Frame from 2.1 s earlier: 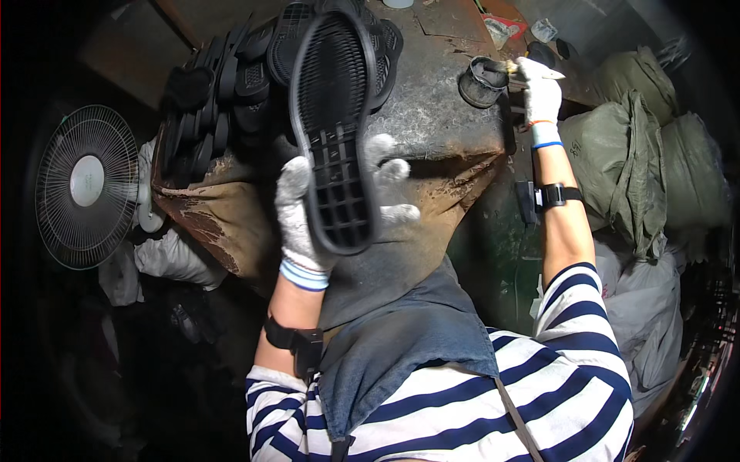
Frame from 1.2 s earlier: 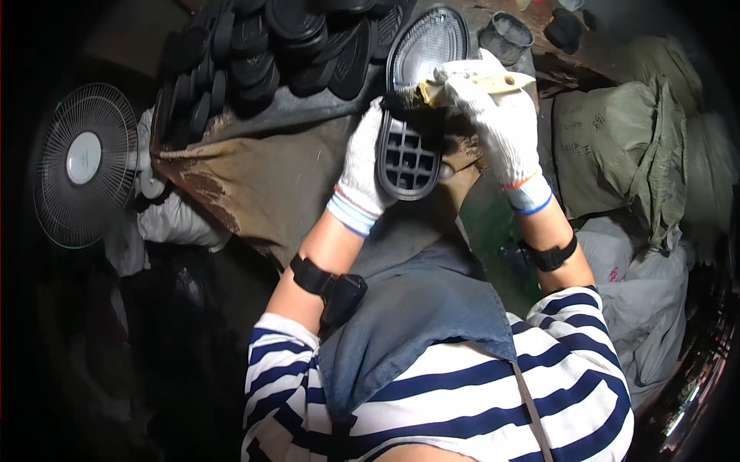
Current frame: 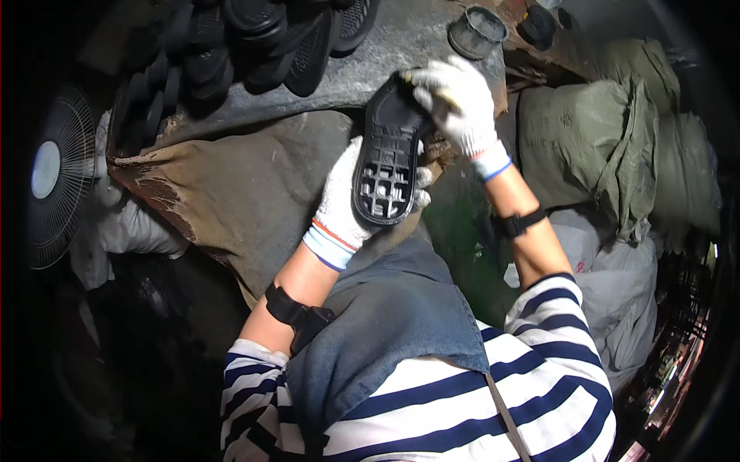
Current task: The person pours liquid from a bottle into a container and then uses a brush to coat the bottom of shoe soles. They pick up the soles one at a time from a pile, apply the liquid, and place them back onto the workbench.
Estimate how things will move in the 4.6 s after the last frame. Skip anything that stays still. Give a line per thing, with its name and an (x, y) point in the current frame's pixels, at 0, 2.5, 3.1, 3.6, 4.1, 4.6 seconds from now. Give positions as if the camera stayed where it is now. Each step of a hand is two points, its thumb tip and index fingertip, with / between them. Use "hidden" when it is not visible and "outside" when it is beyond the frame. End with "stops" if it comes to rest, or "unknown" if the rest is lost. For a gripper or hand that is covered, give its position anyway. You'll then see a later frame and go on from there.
black ribbed shoe sole: (391, 150) (345, 129) (333, 214) (202, 310) hidden hidden
wooden-handled brush: (425, 84) (420, 105) (445, 138) (419, 70) hidden hidden
left hand: (367, 139)/(416, 137) (296, 145)/(333, 128) (286, 196)/(345, 219) (202, 330)/(210, 308) (246, 334)/(240, 318) (194, 183)/(207, 157)
right hand: (417, 90)/(415, 79) (402, 111)/(407, 101) (435, 140)/(426, 122) (417, 82)/(404, 54) (152, 181)/(129, 156) (113, 110)/(91, 104)

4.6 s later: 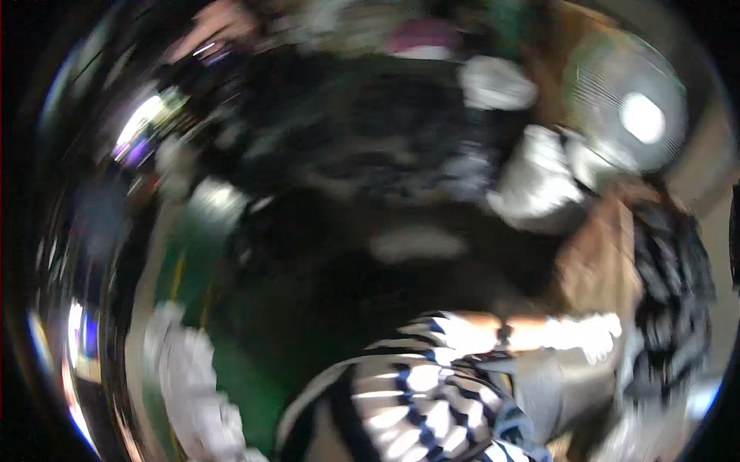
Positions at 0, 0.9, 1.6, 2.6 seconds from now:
left hand: (609, 325)/(617, 333) (599, 328)/(596, 328) (645, 358)/(651, 362) (638, 269)/(659, 279)

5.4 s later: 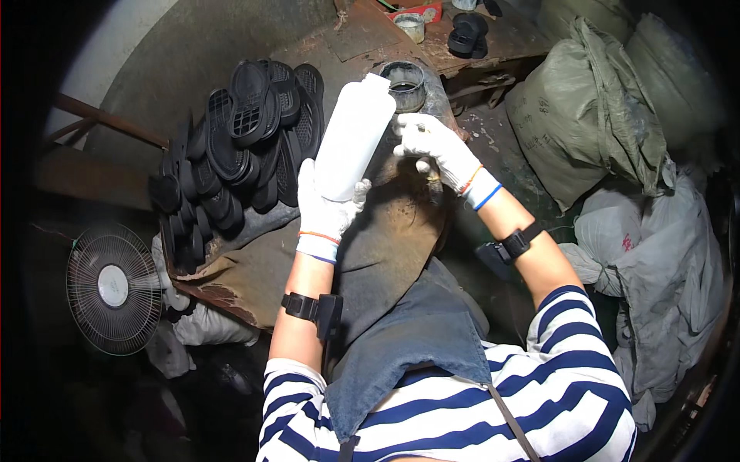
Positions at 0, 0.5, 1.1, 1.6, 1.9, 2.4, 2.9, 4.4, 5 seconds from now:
wooden-handled brush: (434, 179) (409, 166) (396, 163) (395, 162) (393, 161) (390, 165) (411, 177) hidden hidden
white plastic bottle: (354, 136) (353, 127) (347, 118) (346, 115) (347, 113) (345, 115) (353, 125) (271, 271) (241, 301)
left hand: (305, 162)/(337, 151) (299, 146)/(329, 137) (289, 122)/(318, 123) (287, 110)/(316, 116) (288, 106)/(315, 113) (287, 107)/(311, 116) (300, 142)/(331, 137) (266, 269)/(281, 238) (244, 293)/(263, 281)
right hand: (407, 141)/(401, 119) (386, 122)/(379, 112) (377, 120)/(378, 114) (376, 118)/(377, 110) (376, 118)/(377, 110) (372, 122)/(372, 113) (403, 128)/(402, 134) (256, 231)/(236, 204) (208, 262)/(192, 250)

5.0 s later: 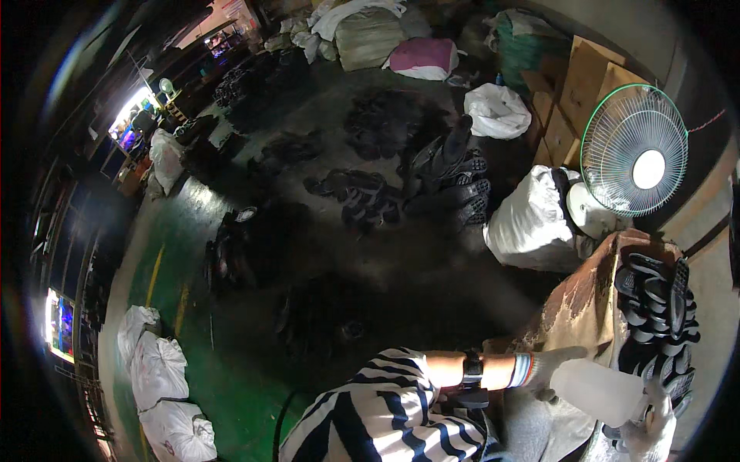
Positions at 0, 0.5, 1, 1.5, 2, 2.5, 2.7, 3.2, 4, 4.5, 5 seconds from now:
white plastic bottle: (599, 390) (606, 410) (645, 460) hidden hidden hidden hidden hidden hidden hidden hidden
stack of black shoe soles: (659, 358) (659, 358) (659, 358) (659, 358) (659, 358) (659, 358) (643, 396) (643, 399) (583, 423) (589, 433) (589, 433)
black ribbed shoe sole: (672, 415) (672, 415) (672, 415) (672, 415) (672, 415) (672, 415) (672, 415) (670, 419) (600, 453) outside outside
black heeled shoe sole: hidden hidden (660, 358) (660, 358) (660, 358) (660, 358) (660, 358) (662, 362) (613, 372) (623, 393) (623, 393)
left hand: (585, 351)/(582, 378) (598, 371)/(592, 397) (615, 430)/(601, 443) (647, 346)/(645, 349) (641, 348)/(636, 352) (635, 365)/(632, 366) (642, 368)/(637, 377) (641, 373)/(639, 378) (541, 381)/(541, 386) (603, 413)/(615, 413) (569, 452)/(589, 441)
right hand: (642, 410)/(655, 388) (637, 430)/(657, 405) unknown

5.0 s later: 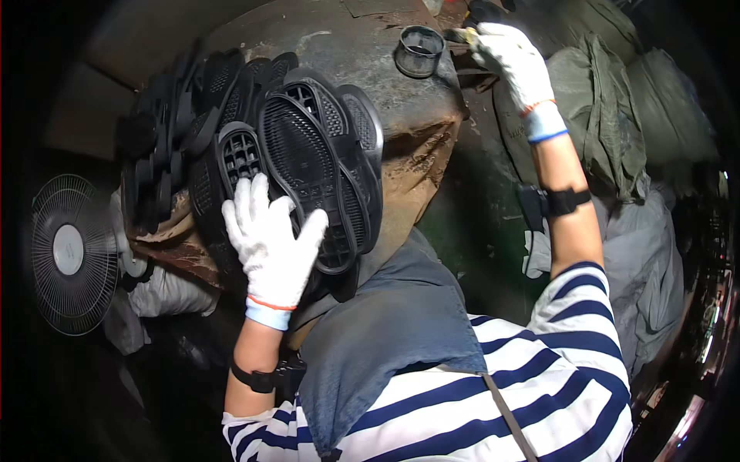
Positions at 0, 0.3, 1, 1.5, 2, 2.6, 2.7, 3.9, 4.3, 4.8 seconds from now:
wooden-handled brush: (471, 37) (438, 35) (467, 32) (351, 14) (310, 88) (340, 101) (357, 72) (344, 159) (329, 70) (282, 120)
black ribbed shoe sole: (308, 179) (316, 174) (219, 175) (276, 149) (268, 157) (261, 166) (267, 177) (289, 200) (282, 209) (254, 210)
left hand: (313, 217)/(286, 202) (315, 210)/(293, 207) (196, 189)/(236, 149) (245, 166)/(300, 147) (240, 170)/(295, 158) (235, 165)/(268, 149) (241, 171)/(285, 161) (256, 210)/(296, 192) (260, 201)/(311, 204) (234, 204)/(278, 199)
right hand: (492, 45)/(483, 34) (430, 38)/(434, 31) (474, 30)/(470, 23) (371, 9)/(361, 4) (312, 85)/(299, 76) (326, 114)/(325, 97) (345, 75)/(344, 62) (331, 157)/(337, 149) (332, 76)/(326, 65) (279, 123)/(274, 111)

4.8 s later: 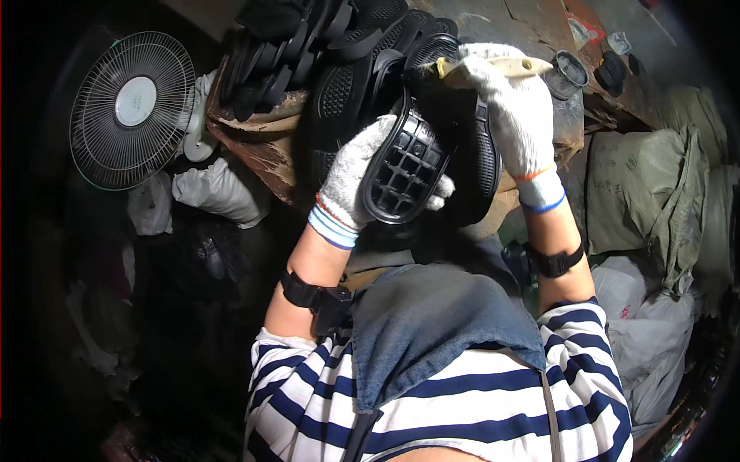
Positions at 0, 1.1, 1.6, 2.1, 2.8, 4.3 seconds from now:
wooden-handled brush: (472, 70) (433, 105) (489, 76) (486, 41) (408, 32) (615, 82)
black ribbed shoe sole: (416, 129) (364, 92) (382, 156) (328, 238) hidden hidden
black heeled shoe sole: (332, 118) (332, 118) (332, 118) (332, 118) (332, 118) (310, 78)
left hand: (378, 120)/(429, 134) (313, 103)/(352, 93) (329, 168)/(382, 168) (309, 261)/(334, 254) (261, 311)/(261, 292) (260, 112)/(332, 74)
right hand: (472, 72)/(465, 61) (418, 112)/(423, 99) (473, 84)/(477, 65) (493, 44)/(479, 18) (455, 49)/(456, 21) (609, 74)/(600, 68)

